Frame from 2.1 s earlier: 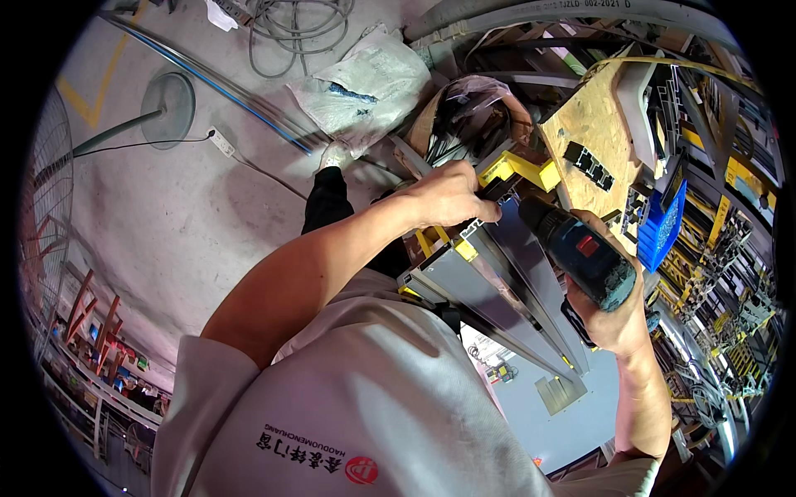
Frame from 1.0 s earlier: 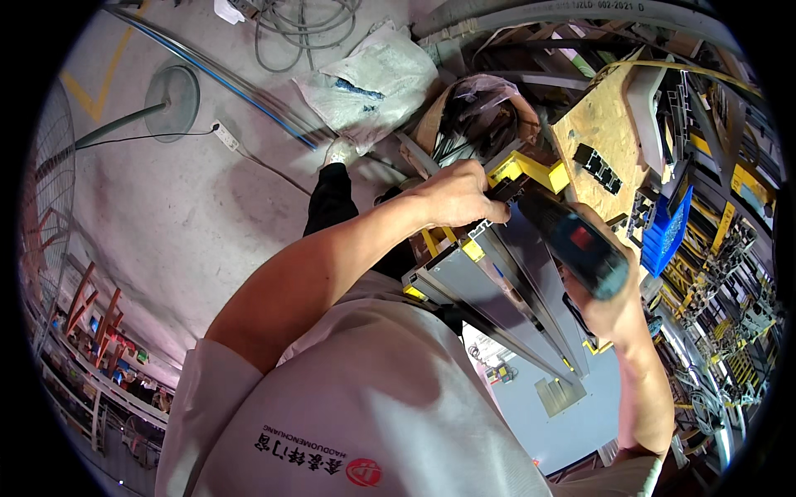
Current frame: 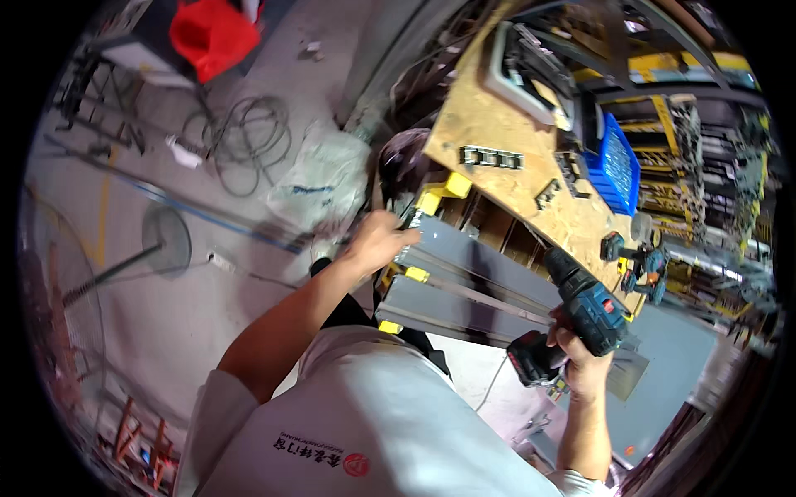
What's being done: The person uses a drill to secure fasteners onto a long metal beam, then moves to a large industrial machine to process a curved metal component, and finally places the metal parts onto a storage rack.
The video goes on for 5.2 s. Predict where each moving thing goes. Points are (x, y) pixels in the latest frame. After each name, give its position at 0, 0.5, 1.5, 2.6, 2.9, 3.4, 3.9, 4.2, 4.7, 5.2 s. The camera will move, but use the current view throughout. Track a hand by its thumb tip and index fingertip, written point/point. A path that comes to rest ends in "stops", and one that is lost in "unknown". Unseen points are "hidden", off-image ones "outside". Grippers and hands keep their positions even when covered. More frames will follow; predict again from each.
blue cordless drill with black chuck: (588, 307) (634, 263) (629, 246) stops
blue cordless drill with gray collar: (652, 258) (652, 258) (634, 247) (461, 366) (465, 365) (462, 370) (433, 337) (472, 362) (495, 315) (475, 308)
small metal drilling template: (412, 227) (362, 200) (522, 134) stops
long gray metal beam: (454, 317) (454, 317) (454, 317) (502, 310) (505, 311) (512, 320) (446, 273) (441, 277) (502, 341) (491, 341)
left hand: (411, 237)/(399, 239) (367, 211)/(365, 218) (490, 281)/(497, 266) (464, 305)/(460, 291) (467, 308)/(459, 295) (471, 305)/(464, 295) (471, 301)/(467, 292) (475, 299)/(471, 293) (478, 308)/(481, 300) (478, 302)/(484, 297)
right hand: (563, 333)/(568, 308) (615, 256)/(625, 251) (621, 240)/(630, 243) (458, 388)/(449, 344) (453, 387)/(444, 340) (449, 393)/(431, 341) (429, 360)/(406, 308) (455, 390)/(431, 328) (472, 345)/(458, 291) (454, 335)/(433, 277)

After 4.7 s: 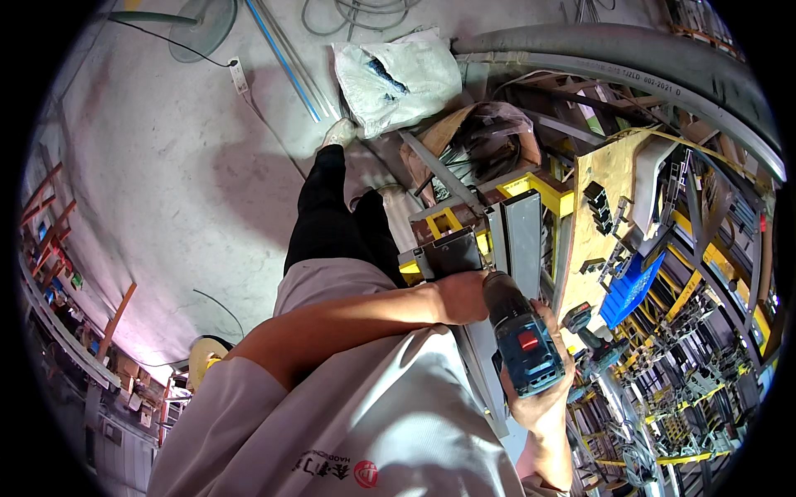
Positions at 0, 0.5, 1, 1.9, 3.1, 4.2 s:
blue cordless drill with gray collar: (524, 340) (517, 320) (509, 302) (552, 320) (526, 272) (602, 286)
long gray metal beam: (524, 255) (524, 255) (524, 255) (514, 223) (513, 228) (516, 318)
left hand: (484, 312)/(491, 307) (499, 311)/(504, 310) (497, 314)/(498, 312) (535, 266)/(531, 258) (536, 268)/(538, 259) (533, 277)/(540, 263)
right hand: (512, 362)/(538, 307) (506, 343)/(529, 278) (506, 332)/(522, 269) (530, 345)/(564, 283) (522, 295)/(537, 234) (589, 310)/(592, 281)

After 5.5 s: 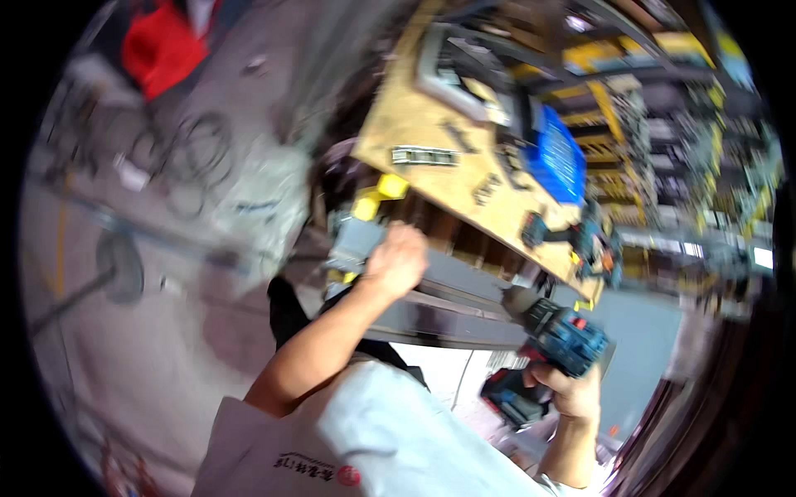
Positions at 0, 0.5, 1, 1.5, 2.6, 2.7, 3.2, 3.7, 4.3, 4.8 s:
blue cordless drill with gray collar: (560, 334) (607, 315) (584, 246) (580, 239) (580, 239) (580, 239) (580, 239) hidden hidden hidden
left hand: (416, 260)/(414, 247) (397, 248)/(394, 233) (347, 221)/(347, 199) (345, 210)/(345, 187) (399, 246)/(406, 234) (448, 328)/(454, 322) (432, 366)/(428, 357) (504, 427)/(501, 424) (491, 418)/(489, 414) (508, 422)/(506, 420)
right hand: (536, 371)/(539, 342) (590, 313)/(600, 305) (576, 249)/(587, 246) (519, 331)/(515, 346) (387, 393)/(381, 395) (380, 412)/(374, 413) (402, 429)/(398, 428) (438, 460)/(436, 459) (462, 469)/(460, 472) (498, 459)/(495, 459)

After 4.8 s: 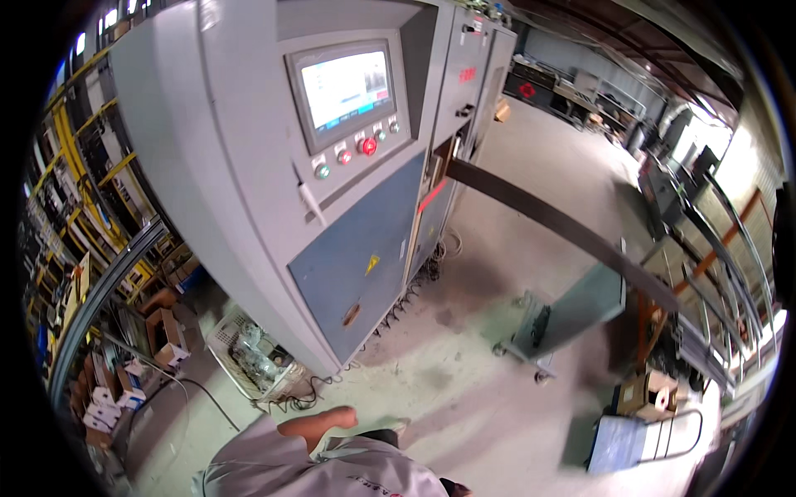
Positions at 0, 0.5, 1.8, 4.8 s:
long dark brown metal profile: (578, 236) (578, 236) (542, 214) (499, 240)
left hand: (355, 423)/(349, 422) (388, 350)/(382, 351) (426, 17)/(408, 20) unknown
right hand: (459, 480)/(453, 484) (526, 335)/(530, 329) (517, 204)/(518, 218) (530, 235)/(532, 248)

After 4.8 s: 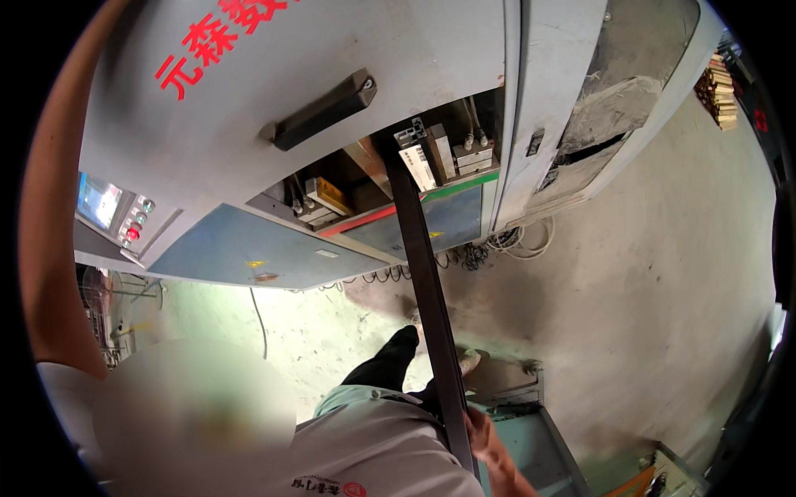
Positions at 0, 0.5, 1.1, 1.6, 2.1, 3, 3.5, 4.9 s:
long dark brown metal profile: (445, 360) (487, 359) (495, 379) (487, 388) (444, 379) (451, 398) (448, 454) hidden
right hand: (459, 410)/(458, 417) (481, 484)/(490, 480) (486, 496)/(505, 489) outside outside outside outside outside

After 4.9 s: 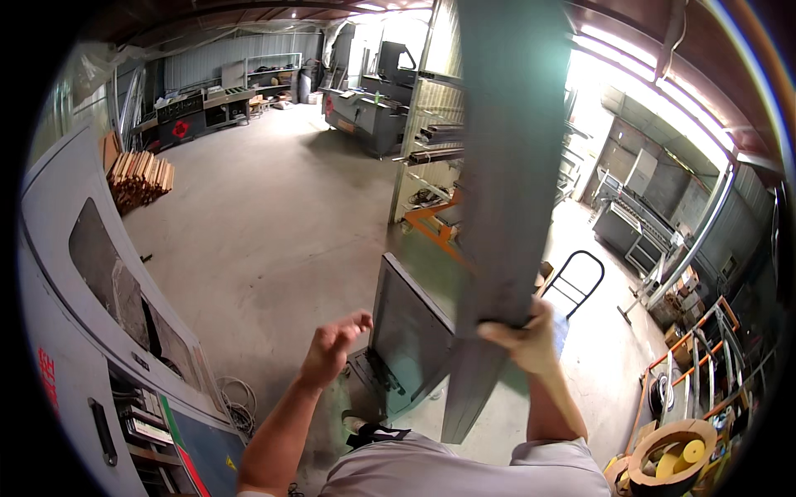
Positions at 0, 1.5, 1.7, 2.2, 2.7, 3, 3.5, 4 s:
long dark brown metal profile: (504, 236) (321, 376) (316, 389) (292, 387) (288, 401) (316, 392) (376, 389) (281, 418)
left hand: (355, 324)/(370, 327) (215, 410)/(224, 407) (222, 436)/(227, 432) (199, 430)/(203, 427) (190, 441)/(199, 439) (185, 442)/(189, 436) (180, 460)/(195, 470) (89, 366)/(72, 346)
right hand: (480, 329)/(488, 308) (494, 289)/(491, 285) (467, 286)/(462, 287) (445, 300)/(440, 298) (436, 314)/(434, 313) (447, 330)/(439, 325) (356, 388)/(351, 396) (362, 368)/(346, 371)

